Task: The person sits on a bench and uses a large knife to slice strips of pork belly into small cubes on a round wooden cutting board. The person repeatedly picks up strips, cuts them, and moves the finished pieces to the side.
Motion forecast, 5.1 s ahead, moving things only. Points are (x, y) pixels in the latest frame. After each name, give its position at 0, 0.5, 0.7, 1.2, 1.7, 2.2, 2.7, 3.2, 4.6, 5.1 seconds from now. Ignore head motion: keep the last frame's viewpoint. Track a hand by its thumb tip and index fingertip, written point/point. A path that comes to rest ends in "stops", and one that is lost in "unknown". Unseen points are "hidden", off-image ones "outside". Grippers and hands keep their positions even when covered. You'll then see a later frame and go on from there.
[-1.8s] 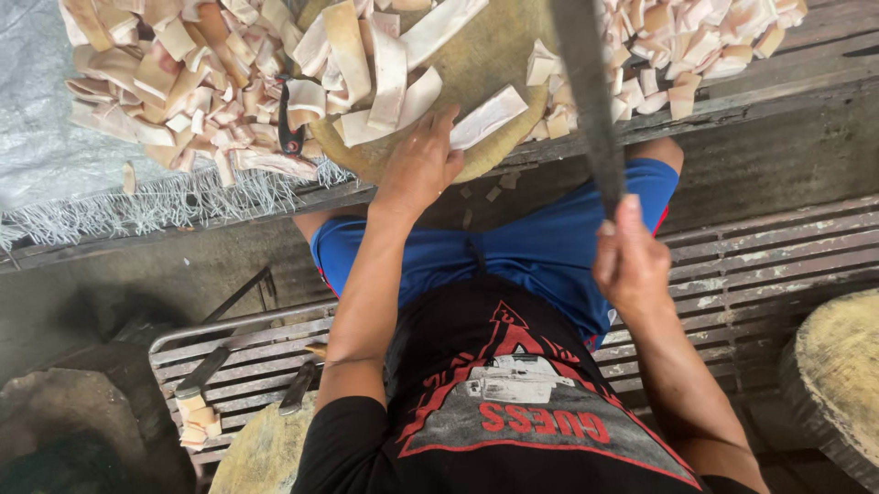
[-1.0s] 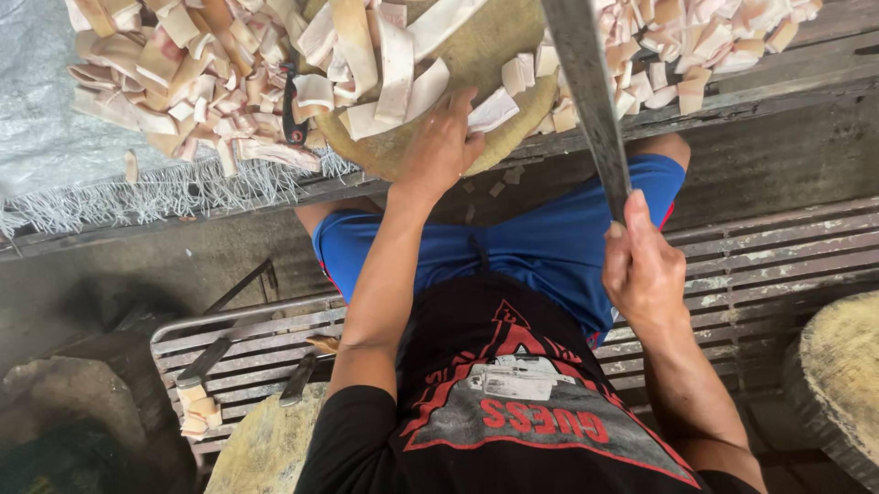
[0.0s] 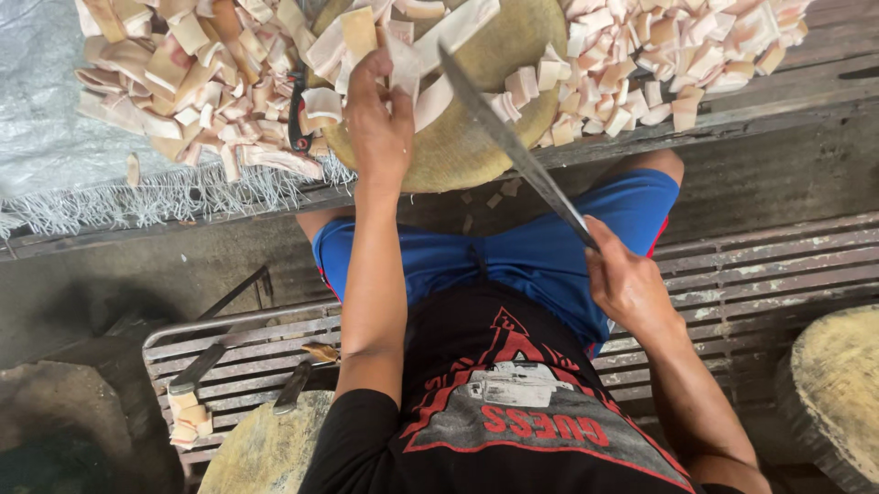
large machete-like knife: (522, 158) (621, 65) (607, 72) (603, 83) (600, 87) (558, 87) (576, 82) (610, 92) (522, 117) (524, 120)
wide pale pork strip: (456, 27) (472, 33) (474, 31) (445, 29) (529, 101) (511, 119) (507, 116) (507, 113) hidden hidden
left hand: (397, 92)/(386, 52) (443, 52)/(439, 25) (448, 47)/(443, 1) (435, 11)/(432, 0) (510, 105)/(506, 100) (478, 155)/(480, 129) (468, 147)/(481, 131) (476, 142)/(487, 127) (438, 124)/(430, 90) (440, 104)/(429, 91)
right hand: (591, 250)/(593, 212) (634, 143)/(648, 102) (623, 147)/(635, 105) (612, 169)/(633, 122) (614, 183)/(638, 133) (610, 197)/(618, 147) (616, 205)/(626, 158) (614, 207)/(632, 165) (584, 232)/(584, 186) (577, 234)/(579, 190)

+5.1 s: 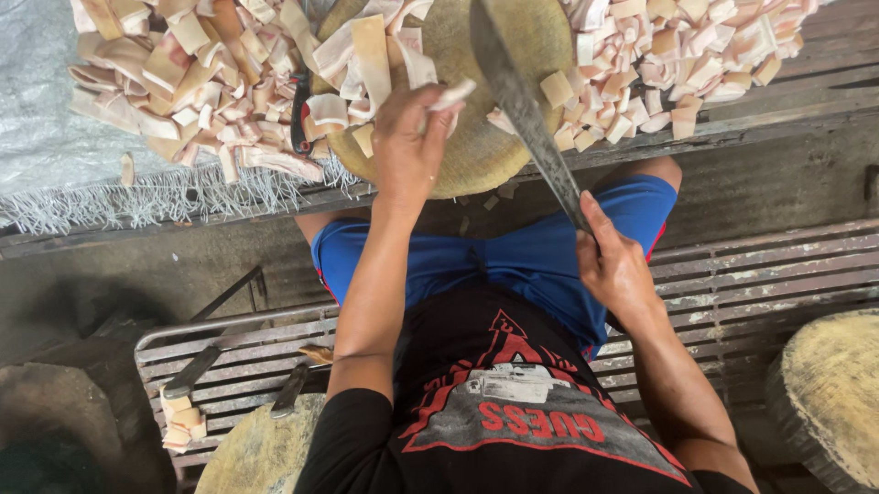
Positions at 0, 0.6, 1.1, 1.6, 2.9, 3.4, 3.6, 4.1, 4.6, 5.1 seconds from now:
large machete-like knife: (530, 123) (570, 83) (553, 93) (547, 93) (512, 132) (535, 121) (557, 71) (580, 84) (547, 96) (556, 95)
flat pale pork strip: (448, 97) (530, 111) (513, 122) (500, 127) hidden hidden hidden hidden hidden hidden
long pale pink pork strip: (418, 65) (418, 65) (418, 65) (418, 65) (418, 65) (418, 80) (441, 90) (508, 122) (505, 129) (496, 126)
left hand: (448, 107)/(437, 93) (504, 146)/(500, 108) (479, 165)/(480, 126) (474, 157)/(471, 131) (449, 127)/(427, 101) (427, 105)/(418, 97) (447, 96)/(449, 82) (470, 145)/(475, 131) (461, 181)/(453, 132) (452, 169)/(445, 146)
right hand: (581, 237)/(584, 194) (604, 180)/(610, 135) (606, 204)/(610, 162) (606, 214)/(608, 169) (581, 238)/(578, 195) (602, 219)/(599, 179) (611, 166)/(608, 128) (615, 178)/(621, 136) (607, 211)/(611, 165) (607, 216)/(613, 174)

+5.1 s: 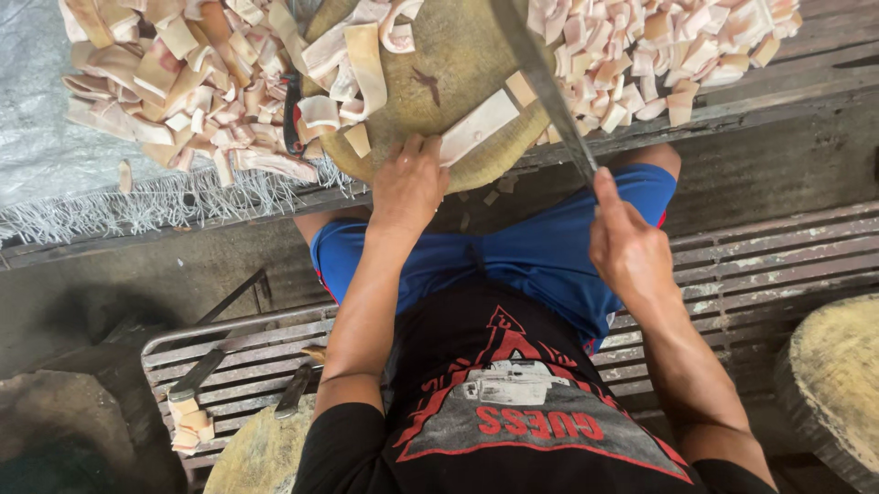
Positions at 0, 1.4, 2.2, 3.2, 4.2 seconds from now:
large machete-like knife: (545, 91) (505, 107) (494, 131) (559, 91) (540, 102)
long pale pink pork strip: (478, 126) (457, 139) hidden hidden hidden
tan-skinned pork strip: (367, 67) (367, 67) (364, 65) (473, 136) (449, 145)
left hand: (443, 169)/(435, 145) (439, 163)/(440, 153) (388, 106)/(351, 66) (448, 170)/(456, 142) (440, 170)/(431, 138)
right hand: (600, 212)/(604, 170) (563, 236)/(563, 197) (573, 251)/(567, 211) (600, 205)/(611, 164) (576, 231)/(582, 192)

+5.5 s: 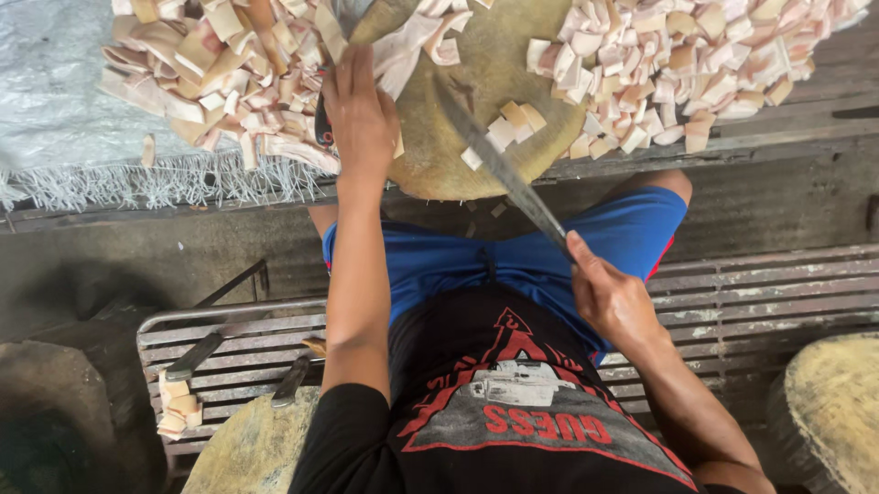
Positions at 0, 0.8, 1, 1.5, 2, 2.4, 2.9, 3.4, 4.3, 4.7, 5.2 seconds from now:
large machete-like knife: (503, 167) (602, 82) (589, 108) (558, 122) (540, 124) (525, 136) (521, 143) (557, 88) (664, 64) (520, 114) (504, 154)
pinkish-white pork strip: hidden (521, 93) (531, 141) (521, 143) (515, 143) (511, 143) (502, 149) hidden hidden hidden hidden
long pork strip with a red spot: (400, 52) (400, 52) (400, 52) (400, 52) (400, 52) (400, 52) (400, 52) (400, 52) outside (416, 105) (410, 112)
long narrow pork strip: (330, 30) (330, 30) (330, 30) (330, 30) (330, 30) (330, 30) (330, 30) (330, 30) (543, 52) (556, 101) (556, 101)
left hand: (384, 90)/(371, 46) (489, 116)/(487, 103) (513, 147)/(509, 128) (491, 172)/(492, 134) (496, 166)/(489, 129) (499, 165)/(490, 134) (499, 164)/(480, 143) (410, 86)/(400, 52) (496, 7)/outside (457, 126)/(441, 106) (421, 111)/(409, 104)
right hand: (579, 269)/(574, 231) (620, 182)/(636, 138) (614, 213)/(630, 168) (614, 238)/(623, 197) (600, 246)/(600, 201) (591, 248)/(592, 203) (585, 257)/(584, 214) (624, 189)/(619, 152) (652, 169)/(679, 116) (580, 226)/(584, 181) (573, 256)/(565, 214)

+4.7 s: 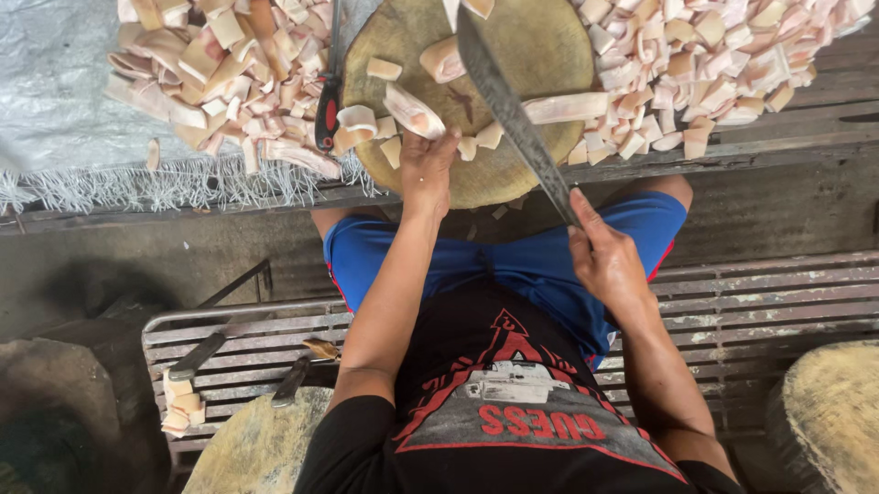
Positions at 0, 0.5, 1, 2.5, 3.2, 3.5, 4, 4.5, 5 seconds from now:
large machete-like knife: (515, 121) (500, 160) (618, 97) (591, 95) (600, 100) (542, 117) (534, 124) (547, 116) (545, 127)
long pork strip with a red spot: (413, 111) (406, 119) (413, 60) stops
long narrow pork strip: (556, 108) (556, 108) (540, 102) (515, 116) (511, 125) (504, 131) (496, 137) (498, 135) (491, 143)
left hand: (453, 132)/(438, 112) (417, 118)/(406, 111) (496, 116)/(465, 77) (477, 139)/(476, 125) (499, 153)/(494, 120) (493, 161)/(486, 121) (480, 158)/(474, 125) (495, 155)/(487, 126) (459, 133)/(434, 107)
right hand: (574, 232)/(578, 188) (568, 262)/(560, 220) (622, 217)/(645, 173) (619, 219)/(632, 178) (626, 230)/(639, 189) (596, 235)/(601, 190) (592, 238)/(594, 194) (594, 241)/(601, 200) (592, 254)/(597, 211)

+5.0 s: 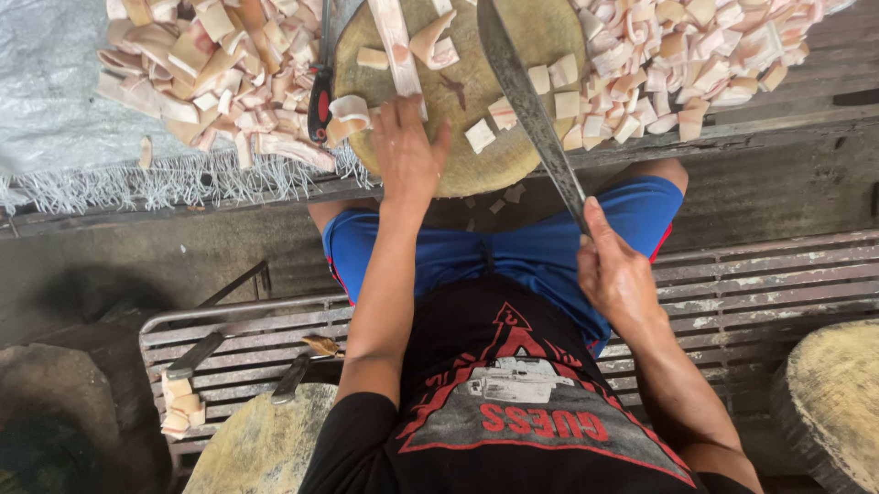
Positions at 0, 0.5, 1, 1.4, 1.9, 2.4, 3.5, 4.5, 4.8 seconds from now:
large machete-like knife: (533, 118) (608, 46) (561, 46) (537, 42) (555, 71) (599, 71) (516, 112) (503, 105) (470, 136)
long pork strip with a red spot: (398, 52) (400, 39) (423, 102) (435, 66) (479, 104) (499, 96) (476, 128) (459, 138) (452, 147)
left hand: (447, 128)/(421, 102) (435, 95)/(395, 54) (439, 147)/(430, 117) (442, 83)/(438, 40) (457, 137)/(451, 116) (478, 139)/(482, 107) (456, 153)/(448, 130) (461, 152)/(444, 130) (427, 148)/(409, 121)
right hand: (584, 245)/(588, 201) (634, 130)/(638, 86) (551, 136)/(566, 93) (550, 139)/(558, 87) (580, 176)/(597, 126) (614, 195)/(629, 154) (584, 222)/(580, 174) (570, 231)/(572, 188) (554, 237)/(545, 195)

